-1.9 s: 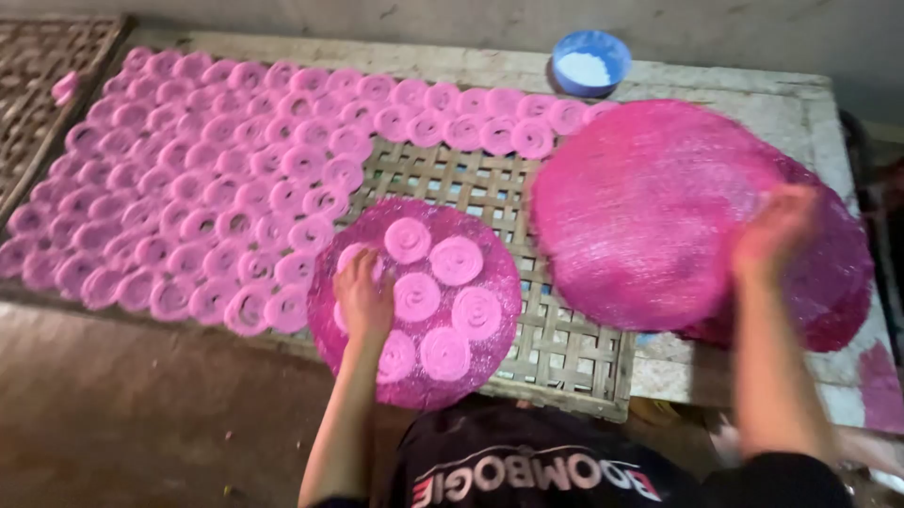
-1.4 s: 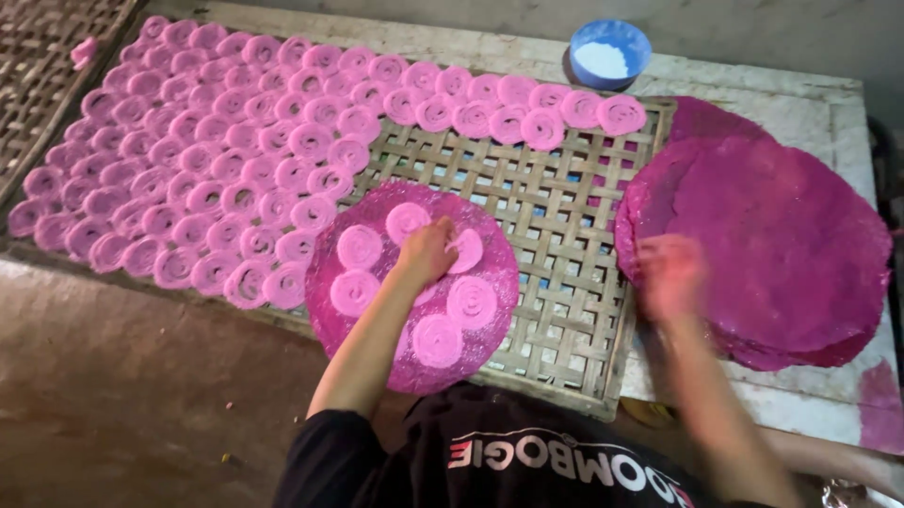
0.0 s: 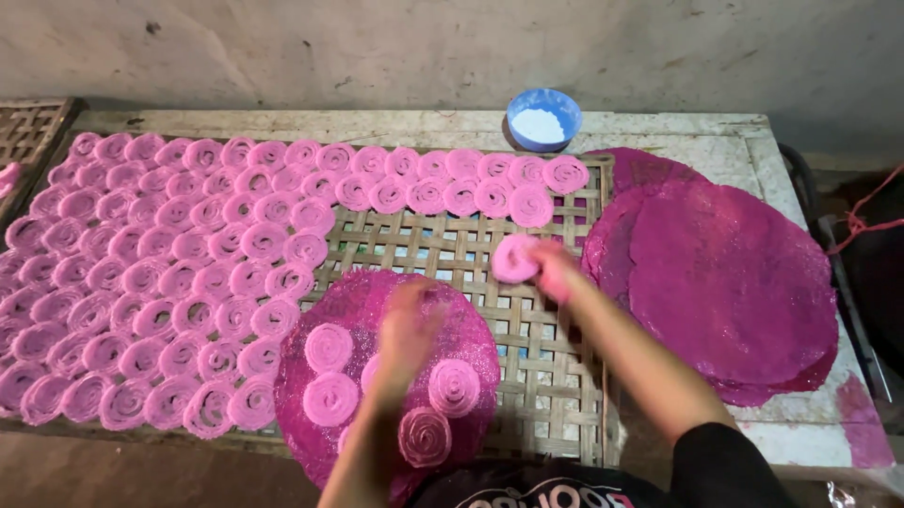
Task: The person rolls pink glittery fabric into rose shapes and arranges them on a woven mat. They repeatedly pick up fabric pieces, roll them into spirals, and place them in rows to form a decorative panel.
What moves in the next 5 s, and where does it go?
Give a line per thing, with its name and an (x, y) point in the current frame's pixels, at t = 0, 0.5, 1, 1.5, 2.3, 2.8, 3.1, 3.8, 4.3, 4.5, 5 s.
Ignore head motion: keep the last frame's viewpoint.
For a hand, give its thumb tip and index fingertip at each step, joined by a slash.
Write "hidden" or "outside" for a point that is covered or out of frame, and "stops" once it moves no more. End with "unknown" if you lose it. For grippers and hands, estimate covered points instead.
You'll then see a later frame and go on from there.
magenta round mesh sheet: (388, 381) (388, 381) (388, 381) (355, 386) (384, 364) stops
pink spiral rose: (516, 258) (560, 206) (553, 201) stops
pink spiral rose: (328, 347) (328, 347) (354, 337) (343, 226) (344, 214) stops
pink spiral rose: (331, 398) (331, 398) (331, 398) (331, 398) (357, 312) (377, 219) (359, 219) (371, 217) stops
pink spiral rose: (381, 375) (381, 375) (381, 375) (381, 375) (381, 375) (381, 375) (385, 368) (423, 233) (417, 208) (402, 220) (402, 220)
pink spiral rose: (453, 387) (453, 387) (453, 387) (453, 387) (453, 387) (453, 387) (453, 387) (453, 387) (453, 387) (453, 387) (441, 347)
left hand: (441, 311)/(429, 290) (312, 366)/(289, 348) (373, 338)/(359, 313) (358, 372)/(351, 343) (373, 299)/(368, 291) (367, 373)/(366, 336) (368, 368)/(367, 336) (377, 348)/(375, 315) (367, 412)/(370, 383) (369, 414)/(368, 392) (326, 441)/(329, 428)
right hand: (528, 246)/(522, 239) (569, 204)/(568, 190) (416, 301)/(402, 317) (365, 218)/(362, 214) (375, 281)/(382, 297) (392, 215)/(388, 206) (371, 221)/(373, 198) (438, 225)/(432, 219) (424, 206)/(431, 186) (413, 268)/(411, 252) (447, 346)/(444, 342)

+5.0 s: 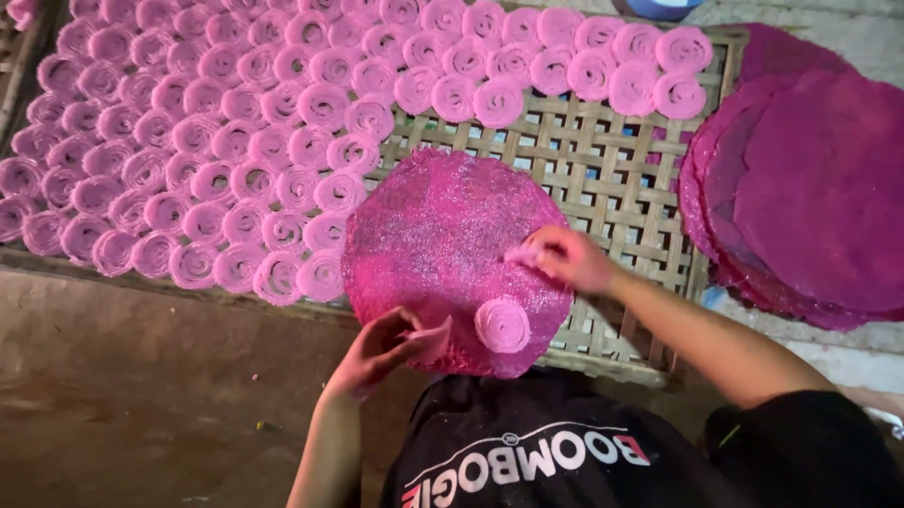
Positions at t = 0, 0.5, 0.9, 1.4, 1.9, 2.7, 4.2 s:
pink spiral rose: (525, 255) (536, 105) (539, 107) (524, 103) stops
pink spiral rose: (428, 340) (432, 291) (453, 260) (559, 146) (571, 114) (563, 109) (563, 109)
pink spiral rose: (503, 325) (503, 325) (503, 325) (503, 325) (508, 336) (609, 138) (606, 119)
left hand: (421, 346)/(421, 332) (420, 290)/(421, 283) (443, 257)/(445, 246) (526, 292)/(530, 260) (509, 331)/(496, 326) (578, 337)/(577, 268) (497, 214)/(487, 198)
right hand: (538, 255)/(533, 250) (547, 104)/(546, 93) (545, 106)/(559, 80) (572, 140)/(566, 133) (574, 115)/(589, 90) (623, 136)/(621, 124) (668, 250)/(654, 237)

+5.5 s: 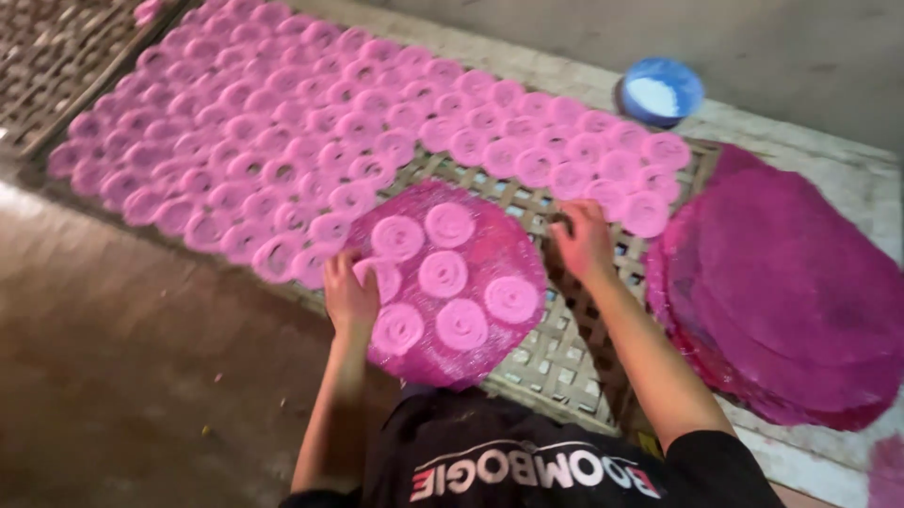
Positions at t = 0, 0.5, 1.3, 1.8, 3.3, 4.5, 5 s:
magenta round mesh sheet: (444, 282) (444, 282) (427, 286) (439, 288) (242, 183) stops
pink spiral rose: (449, 224) (438, 220) (410, 152) stops
pink spiral rose: (398, 237) (398, 237) (398, 237) (398, 237) (398, 237) (398, 237) (224, 145)
pink spiral rose: (511, 299) (511, 299) (511, 299) (511, 299) (225, 120) (365, 165) (338, 141)
pink spiral rose: (442, 274) (442, 274) (442, 274) (442, 274) (237, 182) (256, 166) (381, 214)
left hand: (376, 271)/(364, 253) (344, 300)/(327, 270) (337, 331)/(336, 293) (355, 310)/(347, 289) (234, 190)/(225, 175) (270, 178)/(273, 164) (228, 150)/(204, 126)
right hand: (553, 228)/(560, 208) (446, 228)/(449, 222) (459, 168)/(465, 152) (516, 245)/(530, 239) (254, 150)/(258, 142) (409, 182)/(418, 169) (406, 218)/(406, 203)

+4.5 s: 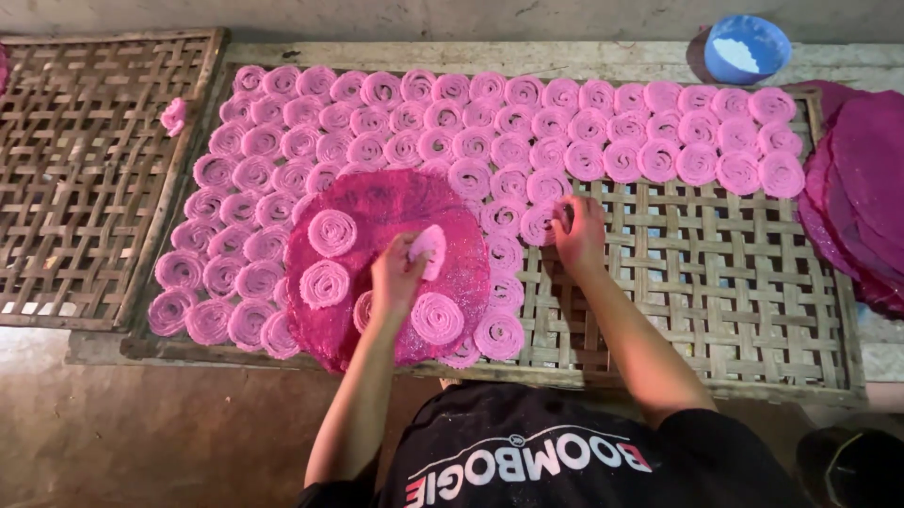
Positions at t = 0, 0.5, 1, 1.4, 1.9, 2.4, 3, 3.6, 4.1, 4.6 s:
pink spiral rose: (332, 233) (343, 223) (354, 223) (532, 287) (542, 293) (547, 284) stops
pink spiral rose: (541, 224) (552, 208) stops
pink spiral rose: (428, 251) (556, 264) (548, 255) (547, 241) stops
pink spiral rose: (436, 319) (436, 319) (436, 319) (436, 319) (436, 319) (526, 349) (537, 330) (555, 325) stops
pink spiral rose: (374, 313) (374, 313) (374, 313) (374, 313) (374, 313) (374, 313) (383, 309) (582, 238) (579, 189) (574, 187)
pink spiral rose: (325, 284) (325, 284) (325, 284) (325, 284) (325, 284) (325, 284) (325, 284) (324, 272) (291, 276) (488, 251)
left hand: (425, 254)/(421, 238) (358, 231)/(329, 212) (360, 227)/(350, 203) (492, 302)/(491, 274) (433, 311)/(424, 292) (481, 349)/(483, 320) (370, 308)/(367, 292) (371, 267)/(325, 242) (282, 271)/(280, 261) (455, 241)/(470, 234)
right hand: (553, 220)/(561, 205) (565, 260)/(556, 243) (554, 254)/(559, 231) (554, 285)/(535, 278) (547, 308)/(551, 284) (551, 334)/(530, 331) (540, 351)/(546, 315) (585, 247)/(582, 235) (577, 195)/(594, 173) (536, 245)/(511, 250)

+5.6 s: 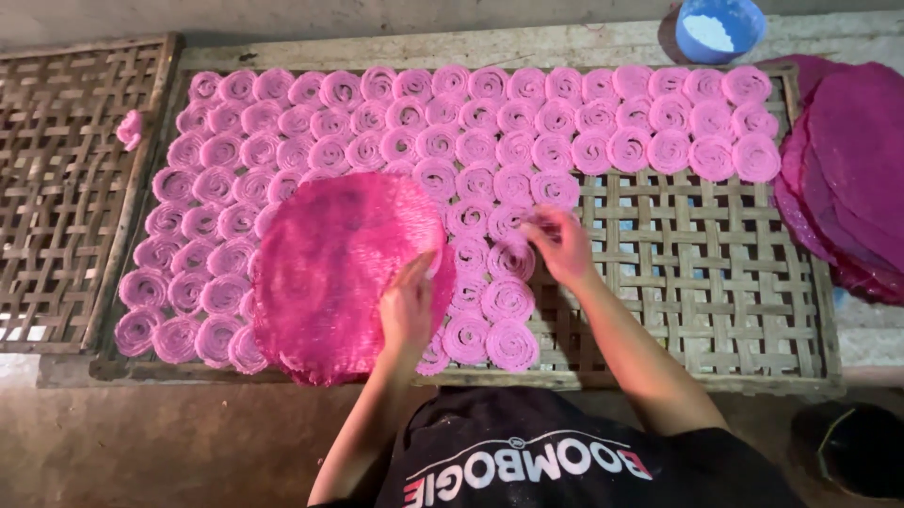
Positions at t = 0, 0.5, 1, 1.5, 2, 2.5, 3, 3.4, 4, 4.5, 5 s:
magenta round mesh sheet: (353, 275) (797, 152) (802, 145) stops
pink spiral rose: hidden (389, 258) (378, 253) (530, 272) (533, 254) (539, 251) stops
pink spiral rose: hidden (346, 217) (346, 217) (346, 217) (369, 214) (498, 290) (531, 296) (530, 294) (537, 289) stops
pink spiral rose: hidden hidden (368, 301) (368, 301) (368, 301) (368, 301) (386, 299) (388, 303) (530, 314) (533, 331) (536, 335)
pink spiral rose: hidden (340, 262) (340, 262) (340, 262) (340, 262) (340, 262) (340, 262) (340, 262) (340, 262) (352, 263) (552, 247)
left hand: (435, 272)/(439, 250) (401, 267)/(379, 239) (377, 252)/(363, 235) (422, 238)/(410, 215) (360, 217)/(346, 207) (461, 298)/(455, 276) (381, 295)/(373, 281) (378, 295)/(376, 285) (452, 303)/(446, 280) (351, 261)/(341, 246) (385, 226)/(390, 216)
right hand: (527, 226)/(533, 208) (860, 168)/(854, 154) (831, 186)/(837, 179) (543, 264)/(532, 250) (538, 249)/(539, 223) (530, 277)/(513, 276) (545, 298)/(547, 284) (544, 298)/(551, 273) (545, 325)/(537, 312) (543, 335)/(551, 311) (569, 246)/(564, 237)

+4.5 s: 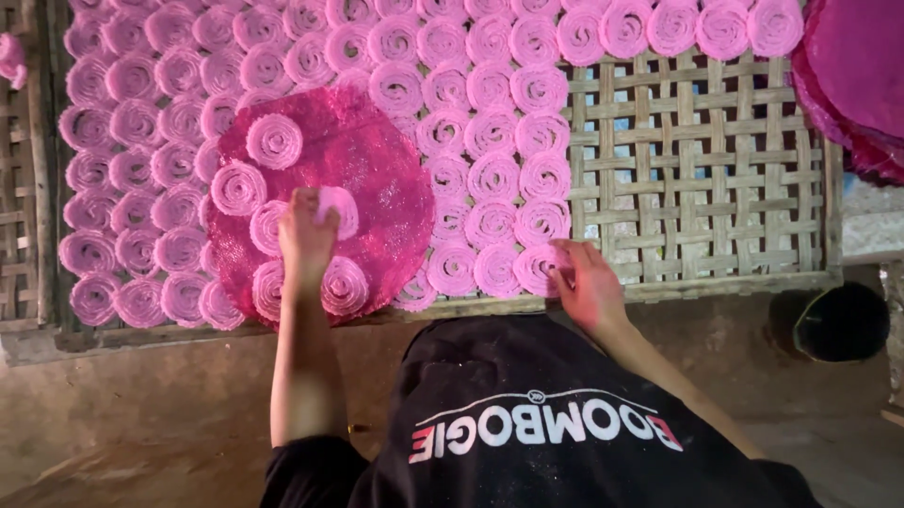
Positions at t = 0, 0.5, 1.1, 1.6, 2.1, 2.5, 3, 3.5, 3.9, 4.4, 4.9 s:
pink spiral rose: (333, 213) (559, 173) (579, 87) (585, 90) stops
pink spiral rose: (274, 141) (274, 141) (274, 141) (316, 134) (577, 146) (585, 132) stops
pink spiral rose: (237, 189) (237, 189) (237, 189) (237, 189) (237, 189) (237, 189) (237, 189) (227, 190) (428, 229) (584, 189) (628, 163)
pink spiral rose: (273, 227) (273, 227) (273, 227) (273, 227) (273, 227) (273, 227) (273, 227) (273, 227) (401, 202) (507, 207) (504, 194)
left hand: (333, 207)/(319, 190) (365, 166)/(369, 153) (262, 155)/(247, 145) (324, 138)/(313, 129) (286, 166)/(260, 155) (236, 199)/(212, 184) (230, 201)/(217, 201) (245, 179)/(221, 168) (448, 228)/(438, 204) (427, 218)/(418, 191) (494, 199)/(488, 185)
right hand: (551, 271)/(558, 245) (575, 168)/(570, 157) (589, 88)/(596, 66) (545, 111)/(548, 93) (598, 133)/(588, 120) (590, 125)/(593, 102) (596, 132)/(609, 123) (595, 134)/(607, 117) (467, 187)/(442, 194) (588, 184)/(597, 156) (632, 168)/(652, 126)

